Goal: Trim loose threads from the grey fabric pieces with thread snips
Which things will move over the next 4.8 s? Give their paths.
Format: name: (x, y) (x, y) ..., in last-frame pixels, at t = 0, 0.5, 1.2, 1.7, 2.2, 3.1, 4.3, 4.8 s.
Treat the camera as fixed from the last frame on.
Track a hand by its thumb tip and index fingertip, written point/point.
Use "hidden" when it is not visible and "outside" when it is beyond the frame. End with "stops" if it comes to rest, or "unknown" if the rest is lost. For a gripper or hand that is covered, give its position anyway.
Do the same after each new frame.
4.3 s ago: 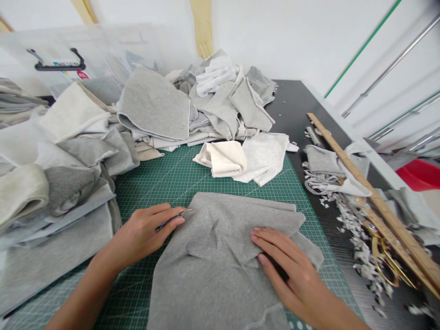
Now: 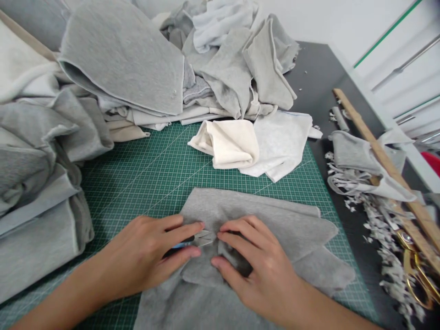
grey fabric piece with stitched edges: (221, 273) (218, 276) (217, 282) (217, 285) stops

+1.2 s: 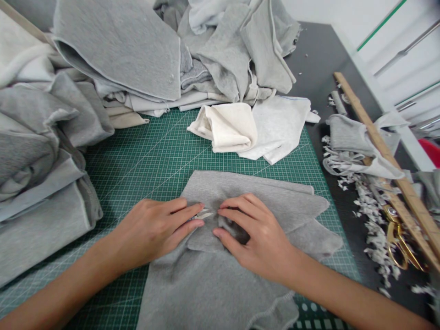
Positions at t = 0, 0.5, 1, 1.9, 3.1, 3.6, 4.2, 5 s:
blue-handled thread snips: (197, 214) (196, 216) (196, 215) (197, 216) (197, 216) (196, 215) (191, 206) (416, 205)
grey fabric piece with stitched edges: (219, 251) (218, 254) (218, 255) (218, 255) (219, 255) (219, 255) (219, 258) (237, 263)
left hand: (195, 224)/(203, 209) (194, 224)/(203, 211) (194, 225)/(202, 211) (195, 225)/(203, 211) (195, 224)/(203, 211) (193, 224)/(202, 209) (197, 211)/(210, 193) (424, 229)/(402, 210)

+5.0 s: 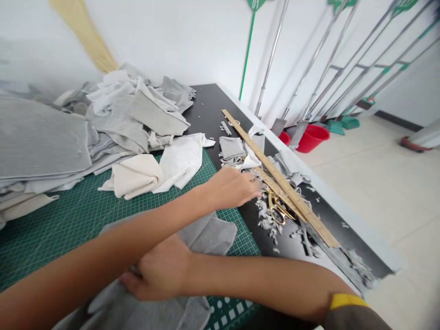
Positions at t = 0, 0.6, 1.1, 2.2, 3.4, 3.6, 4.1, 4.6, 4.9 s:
blue-handled thread snips: (253, 181) (215, 174) (44, 262) (55, 278) (17, 307) (12, 315) (35, 284) (185, 238) (181, 245)
grey fabric piece with stitched edges: (162, 298) (145, 303) (123, 304) outside (128, 316) (129, 313) (131, 307) (143, 304) (143, 305)
left hand: (258, 194)/(253, 186) (222, 189)/(223, 170) (60, 262)/(77, 238) (64, 277)/(90, 254) (40, 309)/(78, 262) (38, 318)/(77, 266) (69, 302)/(108, 243) (195, 248)/(200, 228) (193, 254)/(197, 232)
right hand: (118, 283)/(130, 262) (119, 281)/(135, 261) (122, 266)/(122, 263) (112, 271)/(112, 272) (208, 219)/(198, 212) (205, 216)/(199, 211) (206, 251)/(210, 231) (212, 241)/(208, 238) (212, 240)/(209, 235)

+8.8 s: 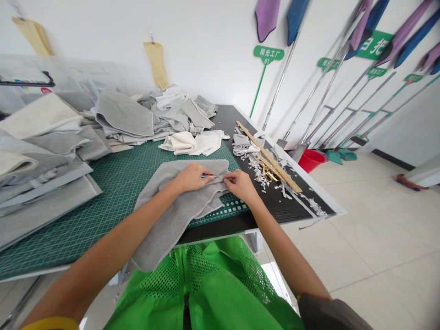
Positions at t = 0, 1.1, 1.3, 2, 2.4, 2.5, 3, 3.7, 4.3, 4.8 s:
grey fabric piece with stitched edges: (179, 207) (179, 207) (179, 207) (179, 206) (179, 207) (179, 207) (186, 194) (194, 174) stops
left hand: (214, 178)/(215, 175) (213, 177)/(216, 175) (214, 177)/(216, 175) (212, 174)/(215, 174) (212, 177)/(215, 176) (211, 177)/(213, 176) (215, 176)/(220, 172) (207, 184)/(216, 172) stops

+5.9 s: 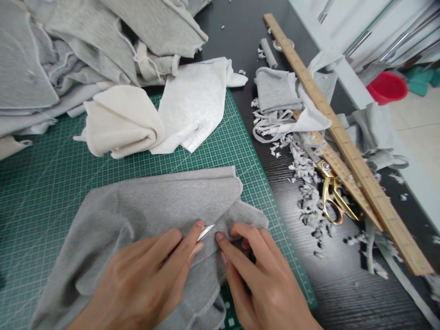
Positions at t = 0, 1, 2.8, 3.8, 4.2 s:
blue-handled thread snips: (199, 237) (199, 236) (243, 239) (117, 255) (113, 271)
grey fabric piece with stitched edges: (146, 258) (146, 259) (160, 277) (141, 287) (124, 301)
left hand: (193, 249)/(205, 227) (192, 250)/(207, 226) (231, 255)/(265, 225) (137, 253)/(149, 224) (127, 270)/(141, 244)
right hand: (233, 257)/(217, 237) (233, 259)/(216, 238) (229, 262)/(214, 241) (237, 258)/(220, 245) (275, 249)/(260, 243)

